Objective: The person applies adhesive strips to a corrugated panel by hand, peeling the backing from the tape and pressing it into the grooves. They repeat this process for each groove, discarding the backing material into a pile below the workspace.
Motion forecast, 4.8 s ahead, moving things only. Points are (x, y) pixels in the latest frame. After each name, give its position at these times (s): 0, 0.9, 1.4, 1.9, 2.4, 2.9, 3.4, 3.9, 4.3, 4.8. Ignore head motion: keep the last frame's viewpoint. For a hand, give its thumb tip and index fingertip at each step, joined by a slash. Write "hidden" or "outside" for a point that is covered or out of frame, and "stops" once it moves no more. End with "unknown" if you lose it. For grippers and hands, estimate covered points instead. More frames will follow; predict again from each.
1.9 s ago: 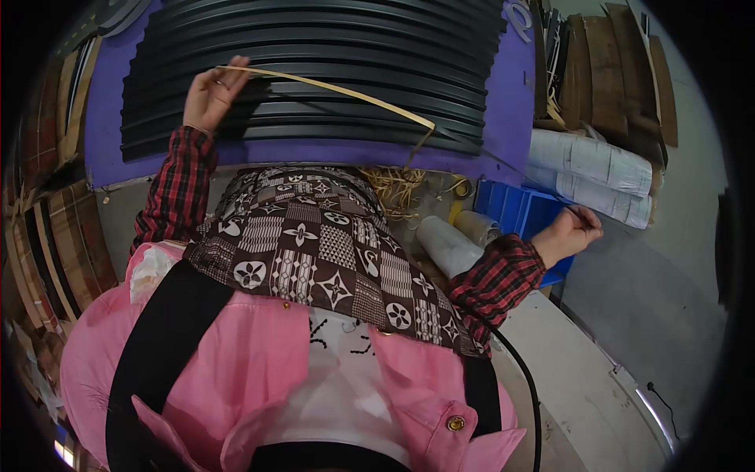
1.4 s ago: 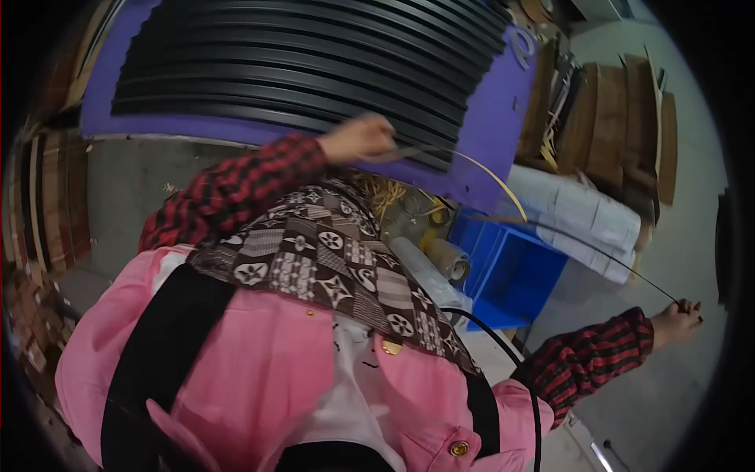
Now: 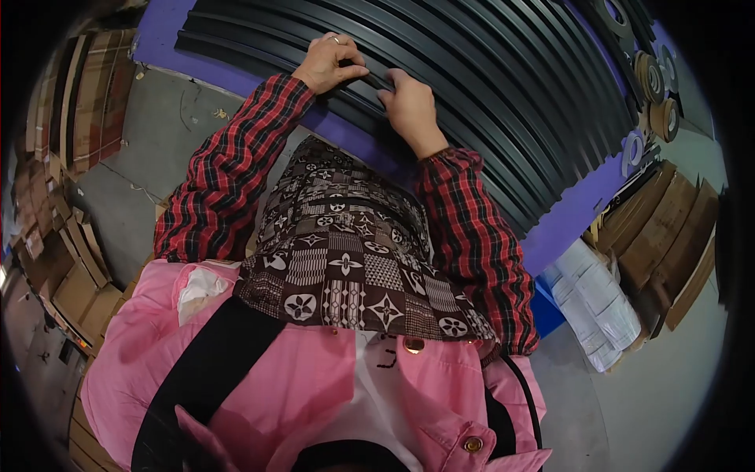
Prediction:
black adhesive strip: (375, 78) (468, 164) (460, 156) (460, 157) (460, 157) (532, 218) (535, 218) (518, 302) (505, 339) (484, 356)
yellow backing paper strip: hidden (513, 244) (507, 238) (505, 241) (503, 242) (510, 241) (512, 248) (534, 277) (368, 221) (463, 341)
left hand: (364, 71)/(359, 62) (350, 67)/(345, 62) (338, 60)/(334, 56) (339, 63)/(335, 57) (341, 63)/(336, 57) (531, 218)/(531, 212) (532, 214)/(531, 208) (522, 267)/(523, 259) (361, 218)/(370, 205) (448, 351)/(460, 336)
right hand: (391, 90)/(393, 84) (538, 229)/(535, 223) (531, 220)/(530, 217) (529, 217)/(529, 216) (529, 216)/(529, 216) (533, 221)/(535, 215) (537, 223)/(541, 221) (548, 308)/(553, 303) (542, 390)/(548, 385) (525, 367)/(531, 360)

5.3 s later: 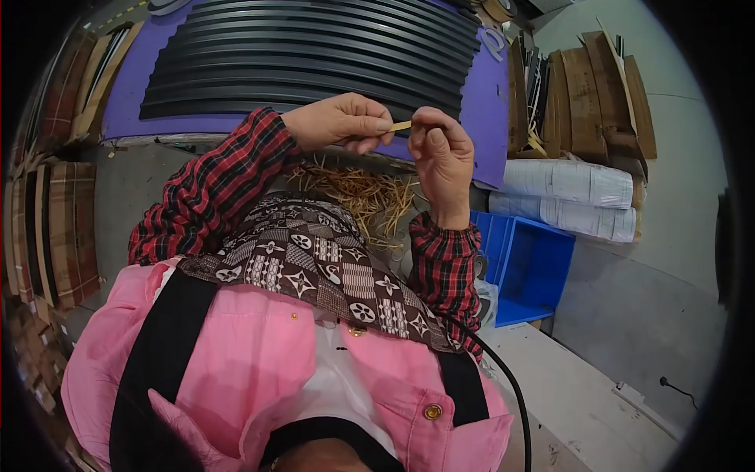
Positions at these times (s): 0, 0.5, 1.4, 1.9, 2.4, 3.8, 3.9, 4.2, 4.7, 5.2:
black adhesive strip: (425, 124) (400, 131) (426, 116) (475, 96) (533, 154) (167, 75) (188, 75) (223, 67) (243, 81) (243, 85)
yellow backing paper strip: (401, 125) (407, 123) (417, 121) (380, 77) (270, 109) hidden hidden (359, 84) (333, 108) (340, 121)
left hand: (390, 123)/(385, 144) (389, 121)/(394, 103) (390, 117)/(407, 108) (300, 63)/(312, 65) (166, 123)/(171, 123) (157, 80)/(158, 83) (159, 81)/(160, 83) (160, 82)/(162, 85) (158, 88)/(160, 90) (155, 90)/(156, 92)
right hand: (440, 131)/(425, 113) (430, 107)/(423, 95) (437, 118)/(425, 109) (571, 147)/(566, 130) (663, 175)/(666, 177) (173, 76)/(175, 74) (225, 73)/(221, 68) (304, 66)/(299, 57) (337, 84)/(338, 85) (334, 84)/(341, 86)

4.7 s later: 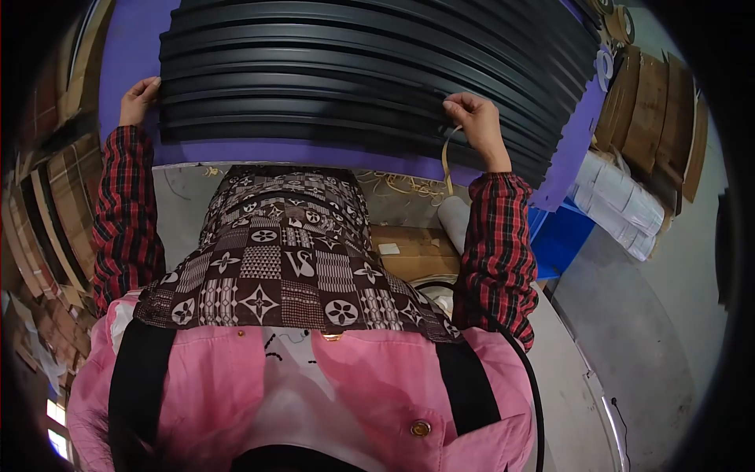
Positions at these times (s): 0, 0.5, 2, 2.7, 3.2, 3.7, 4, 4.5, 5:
black adhesive strip: (301, 73) (298, 73) (481, 130) (446, 287) (409, 158) (435, 137) (426, 162) (496, 140) (550, 175)
yellow backing paper strip: (446, 159) (444, 159) (482, 155) (424, 197) (413, 109) (375, 159) (400, 143) (574, 193) (595, 227)
left hand: (158, 80)/(160, 79) (153, 82)/(155, 81) (350, 68)/(354, 60) (454, 194)/(451, 210) (403, 211)/(410, 221) (445, 210)/(449, 218) (439, 222)/(449, 236) (480, 226)/(474, 192) (574, 235)/(578, 199)
right hand: (445, 105)/(445, 103) (435, 92)/(441, 95) (554, 207)/(552, 200) (407, 372)/(403, 356) (439, 119)/(440, 106) (341, 252)/(340, 226) (426, 137)/(439, 113) (612, 244)/(612, 238) (643, 288)/(644, 283)

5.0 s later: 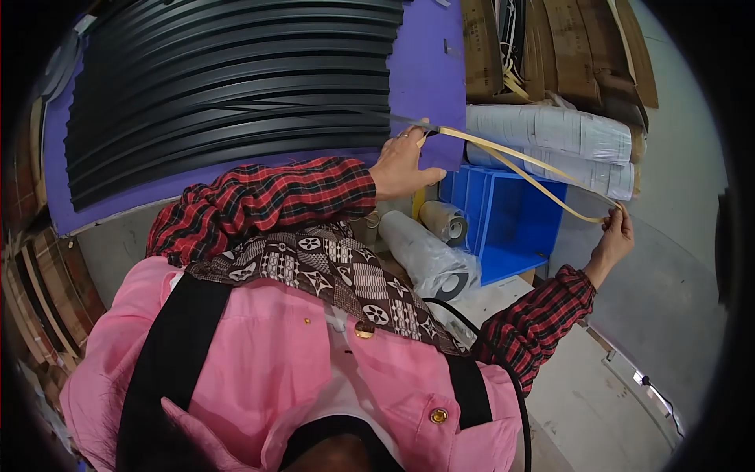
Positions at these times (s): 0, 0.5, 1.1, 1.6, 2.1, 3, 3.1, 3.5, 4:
black adhesive strip: (354, 112) (290, 103) (282, 91) (289, 94) (298, 95) (394, 90) (393, 90) (422, 119) (402, 169)
yellow backing paper strip: (525, 168) (496, 143) (449, 108) (449, 108) (449, 108) (449, 108) (449, 108) (449, 108) (427, 181)
left hand: (439, 170)/(425, 124) (451, 134)/(458, 125) (198, 105)/(196, 101) (195, 109)/(193, 106) (198, 107)/(195, 104) (388, 91)/(385, 85) (389, 90)/(384, 86) (389, 87)/(387, 78) (377, 213)/(370, 213)
right hand: (619, 209)/(617, 202) (368, 89)/(362, 72) (377, 91)/(380, 87) (387, 94)/(389, 90) (399, 93)/(401, 95) (397, 92)/(399, 87) (396, 93)/(398, 89) (431, 82)/(433, 72) (450, 158)/(463, 143)

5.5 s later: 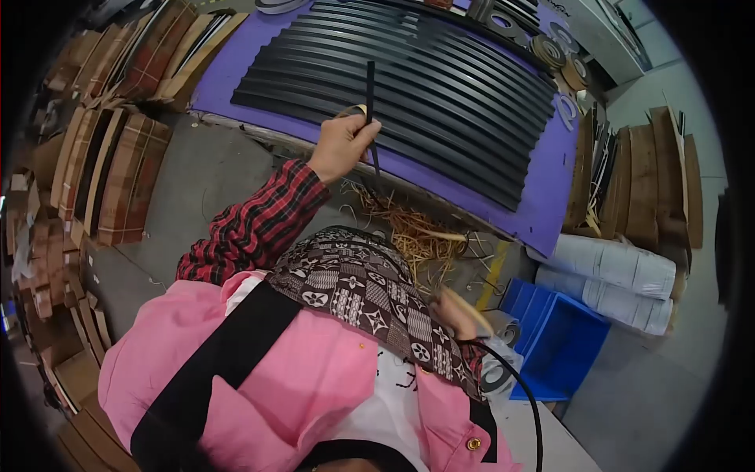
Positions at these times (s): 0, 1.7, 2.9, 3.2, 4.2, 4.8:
black adhesive strip: (370, 106) (284, 93) (289, 66) (335, 80) (350, 97) (355, 97)
yellow backing paper strip: (466, 309) (401, 134) stops
left hand: (375, 124)/(370, 136) (243, 62)/(240, 61) (258, 65)/(257, 69) (262, 68)/(261, 71) (250, 74)/(251, 76) (252, 73)/(251, 76)
right hand: (434, 307)/(429, 307) outside (326, 70)/(323, 66) (426, 104)/(424, 99) (437, 122)/(442, 128) (438, 149)/(443, 152)

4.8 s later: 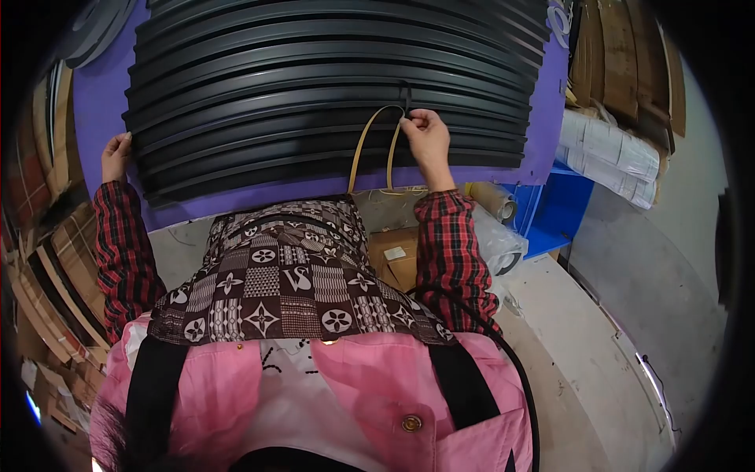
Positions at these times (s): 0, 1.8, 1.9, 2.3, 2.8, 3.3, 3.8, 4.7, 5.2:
black adhesive strip: (271, 90) (509, 116) (478, 108) (469, 88) (462, 91) (490, 90) (526, 105) (589, 150) (644, 169)
yellow backing paper strip: (372, 124) (570, 148) (539, 185) (525, 175) (525, 175) (525, 175) (546, 174) (591, 174) (585, 119)
left hand: (128, 134)/(130, 136) (567, 157)/(562, 150) (547, 156)/(547, 146) (385, 73)/(383, 68) (377, 80)/(371, 77) (457, 73)/(457, 70) (522, 106)/(519, 104) (580, 137)/(575, 133) (517, 79)/(513, 71)
right hand: (409, 117)/(414, 115) (610, 167)/(627, 148) (544, 140)/(544, 116) (529, 112)/(529, 109) (523, 107)/(524, 108) (524, 108)/(525, 105) (531, 109)/(533, 105) (614, 130)/(614, 124) (674, 206)/(675, 207)

